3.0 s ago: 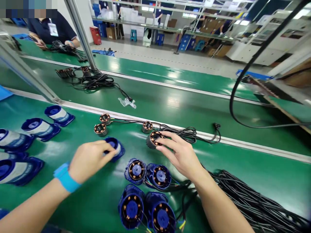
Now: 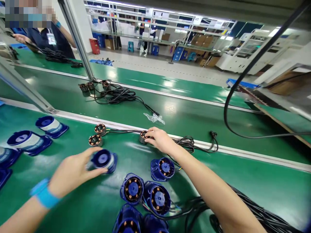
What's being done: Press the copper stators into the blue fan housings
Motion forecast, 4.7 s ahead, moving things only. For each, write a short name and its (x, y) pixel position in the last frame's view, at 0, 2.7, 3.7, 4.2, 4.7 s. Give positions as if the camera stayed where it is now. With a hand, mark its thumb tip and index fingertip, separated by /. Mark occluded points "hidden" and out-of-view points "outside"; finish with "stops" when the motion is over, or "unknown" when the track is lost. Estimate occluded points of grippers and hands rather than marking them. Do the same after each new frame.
blue fan housing: (162, 170) (177, 174) outside hidden hidden
copper stator with black cord: (166, 168) (178, 170) outside hidden hidden
blue fan housing: (104, 161) (181, 184) outside hidden hidden
copper stator with black cord: (144, 137) (172, 165) outside hidden hidden
bunch of assembled blue housings with cords: (144, 207) (157, 227) outside outside outside
left hand: (103, 167)/(98, 150) outside outside outside/(276, 217) (97, 134)/(96, 127)

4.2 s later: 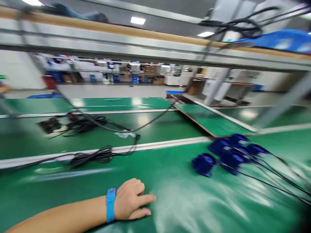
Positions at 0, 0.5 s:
left hand: (150, 214)/(154, 196) outside

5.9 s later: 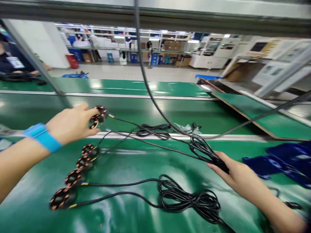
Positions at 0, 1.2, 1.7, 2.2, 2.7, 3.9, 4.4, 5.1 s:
copper stator with black cord: (62, 199) (62, 199) (62, 199) (55, 217) outside (51, 229) (53, 230) (48, 228)
pair of copper stators with black cords: (98, 116) (69, 172) stops
small black sleeves: hidden hidden hidden hidden (25, 225) hidden hidden outside
left hand: (98, 128)/(97, 113) (67, 156)/(73, 150) (62, 173)/(68, 169) (61, 206)/(75, 196) (25, 202)/(41, 191) outside outside (3, 215)/(33, 198)
right hand: (209, 164)/(209, 155) (154, 140)/(149, 131) (168, 183)/(170, 163) (72, 209)/(85, 177) outside/(16, 224) (59, 204)/(55, 205) (54, 211)/(53, 211) outside

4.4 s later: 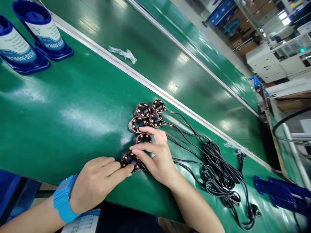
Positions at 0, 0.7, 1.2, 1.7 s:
left hand: (126, 171)/(133, 167) (99, 136)/(125, 132) (125, 146)/(133, 143) (143, 160)/(145, 147)
right hand: (135, 150)/(131, 149) (120, 167)/(119, 162) (159, 138)/(156, 137) (157, 134)/(152, 132)

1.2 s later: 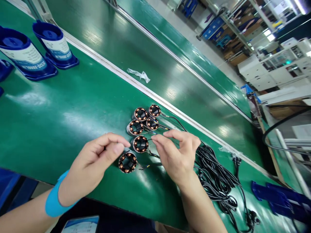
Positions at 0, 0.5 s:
left hand: (123, 145)/(131, 143) (140, 161)/(142, 148)

